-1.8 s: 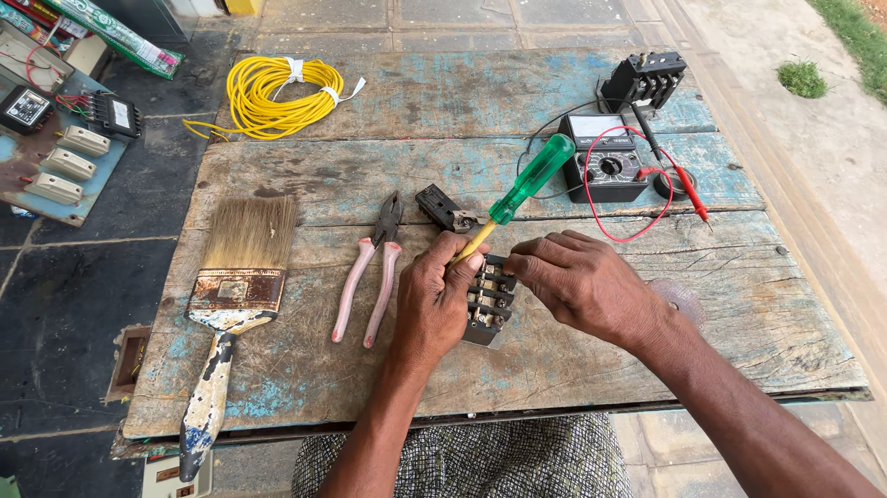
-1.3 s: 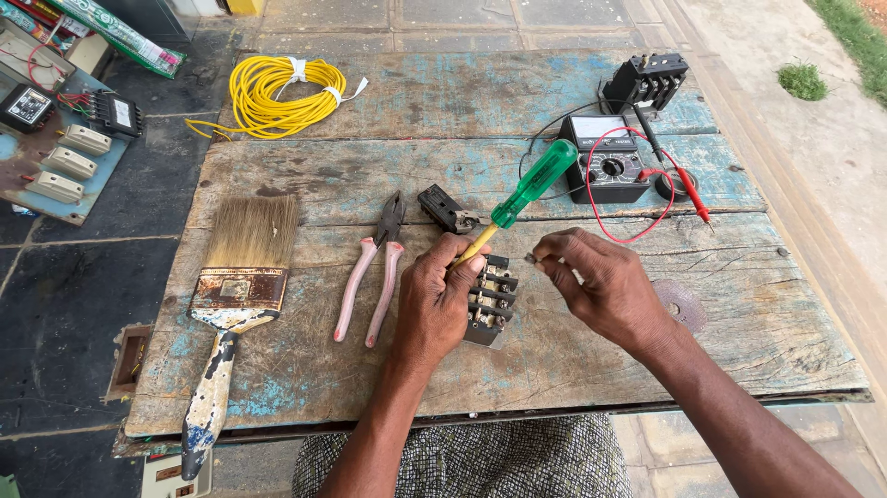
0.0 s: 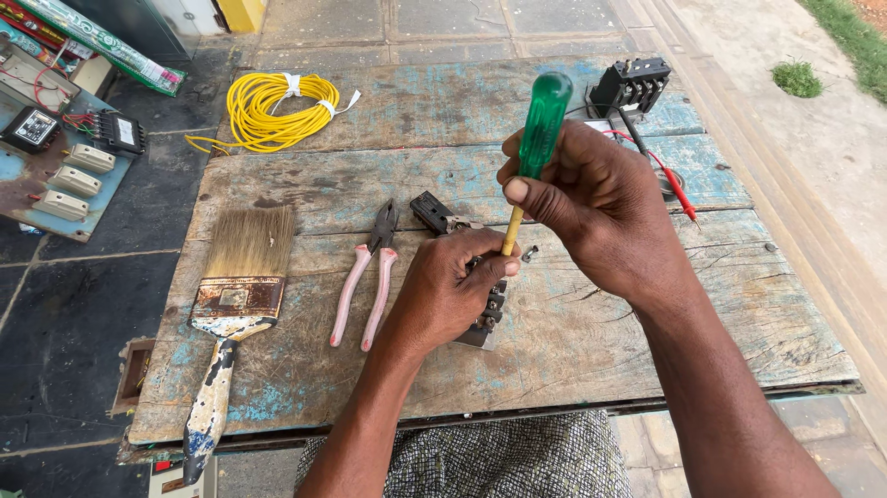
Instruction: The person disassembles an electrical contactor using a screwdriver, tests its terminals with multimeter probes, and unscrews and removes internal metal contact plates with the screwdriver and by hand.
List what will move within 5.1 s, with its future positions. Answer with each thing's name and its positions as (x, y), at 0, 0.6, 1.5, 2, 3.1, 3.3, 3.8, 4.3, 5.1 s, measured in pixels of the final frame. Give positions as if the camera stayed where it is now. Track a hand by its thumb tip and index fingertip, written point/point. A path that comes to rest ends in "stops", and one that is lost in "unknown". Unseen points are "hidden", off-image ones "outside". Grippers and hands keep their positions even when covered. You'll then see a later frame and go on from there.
green-handled screwdriver: (529, 169) (526, 190) (534, 190) (533, 196) (528, 209) (526, 209) (515, 193) (524, 196) (424, 165)
left hand: (518, 264)/(516, 253) (515, 272)/(514, 262) (514, 263)/(517, 260) (522, 268)/(516, 261) (514, 268)/(512, 254) (513, 270)/(510, 261) (509, 265)/(514, 256) (514, 264)/(518, 258) (463, 234)/(470, 238)
right hand: (512, 191)/(511, 153) (507, 212)/(502, 179) (505, 239)/(505, 219) (506, 244)/(505, 219) (492, 252)/(499, 231) (491, 253)/(497, 230) (508, 237)/(502, 218) (508, 235)/(505, 221) (513, 302)/(484, 279)

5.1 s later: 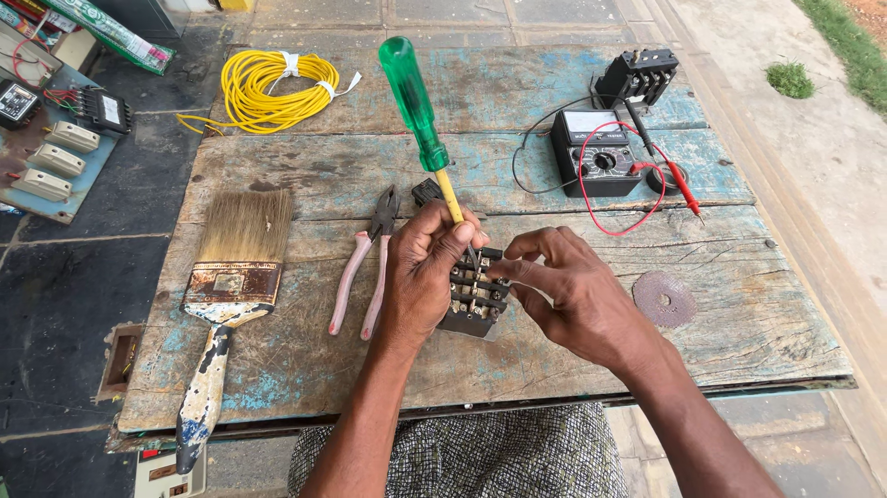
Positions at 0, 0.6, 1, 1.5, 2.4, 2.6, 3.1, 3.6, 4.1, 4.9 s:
green-handled screwdriver: (434, 155) (442, 151) (439, 150) (482, 150) (522, 204) (525, 209) (536, 214) (534, 215) (524, 220) (524, 222)
small metal contact plate: hidden (498, 267) (512, 256) (570, 260) stops
left hand: (472, 226)/(478, 231) (472, 225)/(476, 232) (473, 224)/(477, 234) (503, 231)/(501, 235) (524, 272)/(519, 261) (523, 275)/(515, 265) (530, 287)/(518, 270) (530, 287)/(516, 267) (528, 283)/(524, 251) (522, 283)/(518, 251)
right hand: (519, 296)/(492, 272) (525, 296)/(498, 275) (532, 268)/(521, 249) (569, 250)/(565, 222) (508, 236)/(525, 236) (508, 241)/(516, 233) (516, 245)/(533, 184) (511, 248)/(521, 243) (505, 262)/(504, 241) (497, 267)/(501, 242)

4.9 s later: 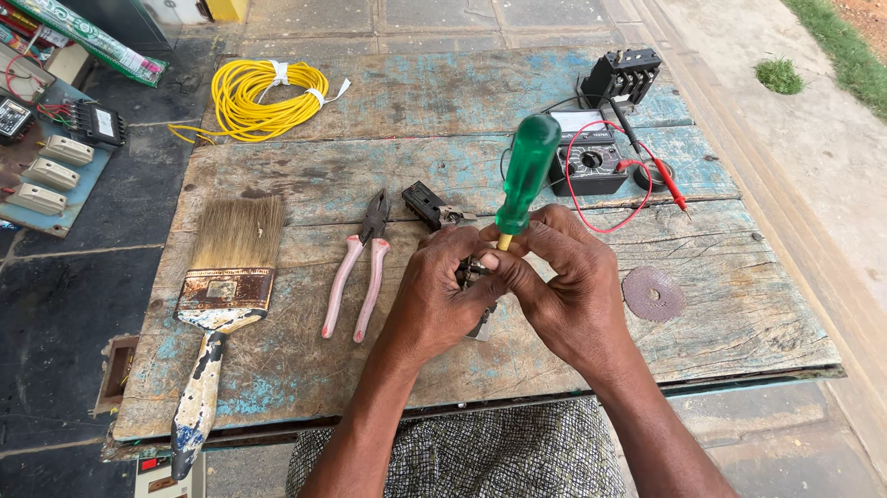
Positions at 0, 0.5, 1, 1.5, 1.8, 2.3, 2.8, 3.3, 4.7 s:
green-handled screwdriver: (511, 217) (491, 207) (395, 182) (403, 183) (400, 182) (406, 183) (491, 199) (499, 220) (506, 225)
left hand: (511, 277)/(506, 246) (505, 268)/(502, 255) (457, 252)/(461, 250) (459, 253)/(464, 249) (461, 253)/(463, 248) (466, 253)/(466, 249) (505, 267)/(496, 266) (499, 287)/(491, 282) (506, 292)/(492, 276)
right hand: (485, 262)/(489, 237) (499, 243)/(493, 225) (519, 305)/(481, 284) (542, 293)/(532, 272) (540, 298)/(538, 271) (537, 275)/(537, 258) (522, 267)/(524, 229) (492, 257)/(515, 250) (488, 263)/(496, 248)

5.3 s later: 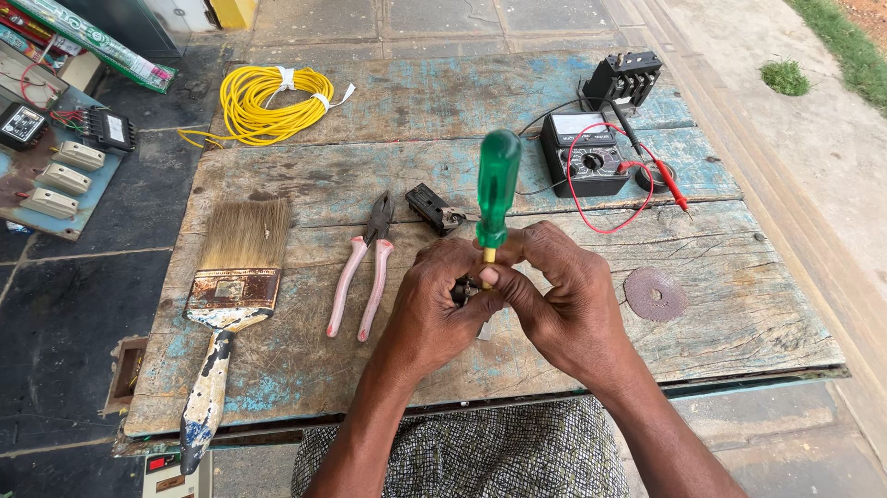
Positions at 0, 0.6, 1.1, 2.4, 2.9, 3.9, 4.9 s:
green-handled screwdriver: (491, 231) (517, 234) (509, 230) (496, 215) (392, 193) (399, 198) (441, 194)
small metal contact plate: hidden hidden hidden hidden hidden (519, 285) (531, 272)
left hand: (510, 298)/(506, 262) (507, 301)/(509, 271) (504, 300)/(503, 269) (503, 295)/(486, 290) (457, 269)/(452, 268) (467, 269)/(460, 269) (493, 283)/(475, 283)
right hand: (485, 276)/(486, 254) (487, 274)/(492, 241) (491, 268)/(490, 259) (500, 269)/(491, 249) (498, 328)/(476, 301) (526, 299)/(528, 285) (542, 281)/(547, 277)

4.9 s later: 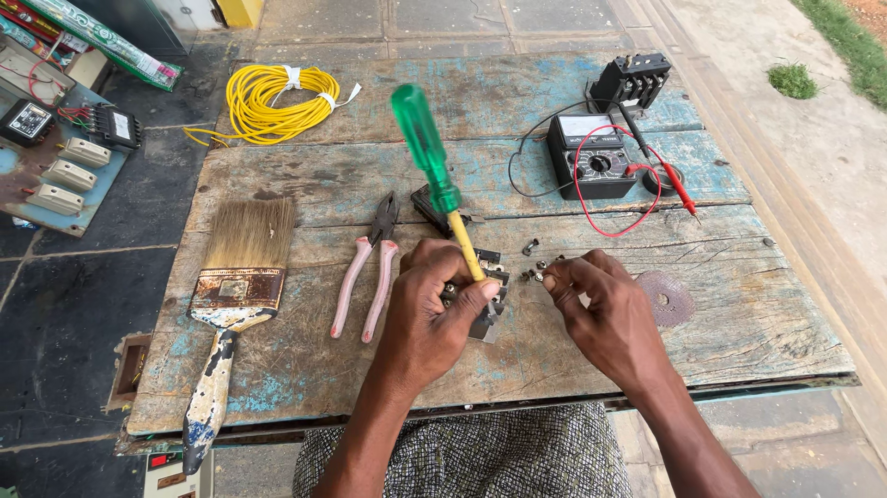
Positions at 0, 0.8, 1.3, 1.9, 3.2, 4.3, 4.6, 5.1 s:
green-handled screwdriver: (445, 196) (532, 277) (533, 254) (557, 168) (514, 187) (525, 203) (513, 197) (517, 194)
left hand: (498, 288)/(479, 287) (490, 330)/(476, 242) (458, 337)/(444, 243) (475, 279)/(451, 237) (506, 257)/(503, 239) (515, 253)/(512, 236) (515, 255)/(513, 245) (504, 257)/(511, 249)
right hand: (546, 285)/(550, 280) (516, 328)/(521, 313) (514, 286)/(520, 288) (547, 196)/(531, 198) (484, 233)/(483, 205) (490, 238)/(502, 217) (500, 230)/(493, 205) (501, 227)/(494, 206)

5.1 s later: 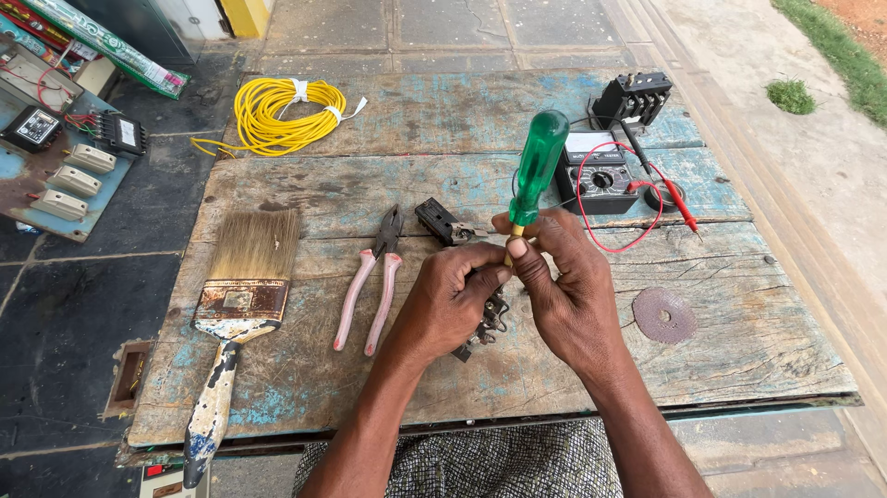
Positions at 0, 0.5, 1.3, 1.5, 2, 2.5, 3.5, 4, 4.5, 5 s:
green-handled screwdriver: (524, 210) (534, 207) (511, 226) (471, 204) (409, 179) (420, 180) (458, 190) (475, 197) (507, 227) (499, 231)
pale metal terminal plate: hidden hidden hidden hidden hidden (514, 280) (540, 292) (540, 292) hidden hidden
left hand: (510, 272)/(516, 264) (513, 269)/(513, 264) (513, 275)/(515, 263) (501, 268)/(506, 266) (466, 243)/(475, 247) (471, 244)/(477, 248) (492, 260)/(492, 265) (494, 262)/(496, 266) (509, 284)/(501, 271) (506, 288)/(505, 250)
right hand: (507, 244)/(501, 222) (507, 244)/(509, 218) (495, 260)/(497, 242) (516, 262)/(512, 235) (528, 309)/(489, 284) (532, 294)/(519, 274) (553, 274)/(550, 250) (501, 248)/(507, 216) (485, 264)/(516, 253) (480, 273)/(494, 264)

